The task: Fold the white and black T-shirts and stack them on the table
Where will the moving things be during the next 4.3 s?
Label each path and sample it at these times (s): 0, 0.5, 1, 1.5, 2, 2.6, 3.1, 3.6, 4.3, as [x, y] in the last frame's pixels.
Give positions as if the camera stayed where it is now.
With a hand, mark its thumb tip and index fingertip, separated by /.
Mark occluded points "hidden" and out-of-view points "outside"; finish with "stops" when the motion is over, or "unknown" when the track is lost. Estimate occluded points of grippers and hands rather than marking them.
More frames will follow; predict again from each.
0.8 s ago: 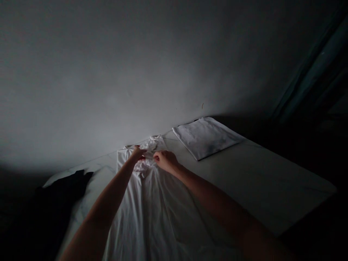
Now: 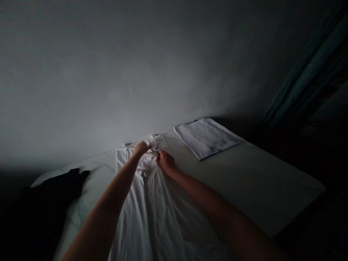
white T-shirt: [152, 203] [152, 204] [151, 203] [156, 194] [155, 194] [159, 203] [156, 208] [154, 207] [153, 205]
left hand: [151, 147]/[147, 148] [150, 143]/[147, 142] [140, 155]/[137, 158] [161, 153]/[157, 146] [162, 156]/[158, 148] [153, 156]/[154, 152] [142, 155]/[142, 156] [138, 162]/[141, 154] [138, 162]/[139, 156]
right hand: [160, 157]/[157, 154] [155, 158]/[154, 156] [153, 171]/[152, 169] [157, 144]/[157, 140] [158, 142]/[158, 137] [172, 163]/[171, 158] [155, 167]/[153, 167] [159, 163]/[160, 163] [161, 169]/[157, 166]

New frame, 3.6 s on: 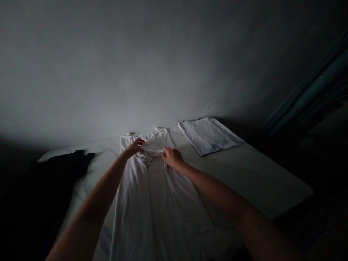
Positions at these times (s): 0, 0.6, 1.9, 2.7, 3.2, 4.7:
white T-shirt: [154, 192] [153, 191] [154, 189] [154, 188] [154, 187] [153, 200]
right hand: [163, 153]/[163, 153] [163, 159]/[160, 156] [161, 157]/[160, 158] [158, 163]/[159, 164] [158, 167]/[155, 161] [182, 229]/[184, 215]

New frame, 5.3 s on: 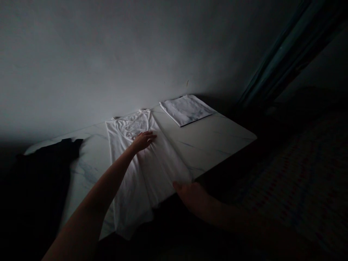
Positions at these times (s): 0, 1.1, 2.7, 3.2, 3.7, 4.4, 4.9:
white T-shirt: [142, 163] [142, 157] [145, 164] [148, 174] [130, 142] [137, 140] [133, 134]
left hand: [152, 139]/[156, 137] [159, 176]/[167, 163] [126, 256]/[131, 239] [129, 236]/[130, 229] [93, 131]/[98, 132] [109, 121]/[109, 123] [116, 144]/[111, 141]
right hand: [184, 199]/[175, 189] [178, 190]/[167, 178] [199, 201]/[187, 192] unknown

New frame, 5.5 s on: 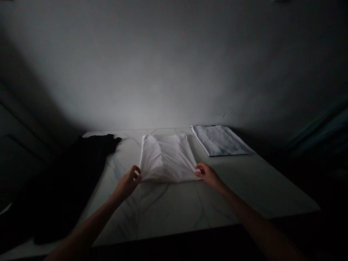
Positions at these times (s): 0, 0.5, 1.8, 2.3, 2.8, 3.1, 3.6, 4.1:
white T-shirt: [167, 158] [172, 187] [172, 187] [171, 187] [171, 184] [171, 180] [172, 182] [172, 184]
left hand: [140, 178]/[140, 176] [143, 153]/[142, 150] [145, 153]/[142, 151] [150, 154]/[149, 146] [160, 167]/[159, 156] [175, 205]/[176, 185] [165, 218]/[171, 200] [163, 194]/[165, 175]
right hand: [195, 174]/[195, 170] [194, 153]/[194, 151] [188, 150]/[191, 149] [183, 150]/[182, 144] [181, 162]/[182, 152] [176, 185]/[177, 172] [188, 202]/[189, 184] [185, 182]/[181, 168]

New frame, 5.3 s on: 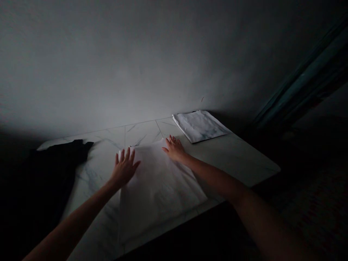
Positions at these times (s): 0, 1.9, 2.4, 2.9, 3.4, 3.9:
white T-shirt: [155, 188] [162, 169] [209, 164] [204, 130] [198, 132] [199, 131]
left hand: [140, 163]/[136, 152] [142, 153]/[139, 152] [192, 142]/[189, 142] [187, 106]/[187, 106] [181, 116]/[177, 114] [181, 121]/[174, 118]
right hand: [162, 149]/[166, 140] [179, 149]/[180, 151] [228, 140]/[224, 142] [221, 101]/[220, 103] [210, 118]/[211, 119] [215, 122]/[218, 126]

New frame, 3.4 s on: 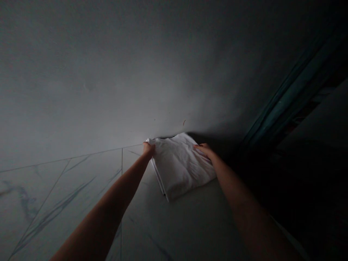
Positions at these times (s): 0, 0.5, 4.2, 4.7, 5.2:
left hand: [157, 144]/[152, 142] [156, 153]/[148, 147] unknown
right hand: [193, 147]/[195, 148] [200, 154]/[204, 159] outside [96, 250]/[91, 240] [112, 221]/[108, 221]

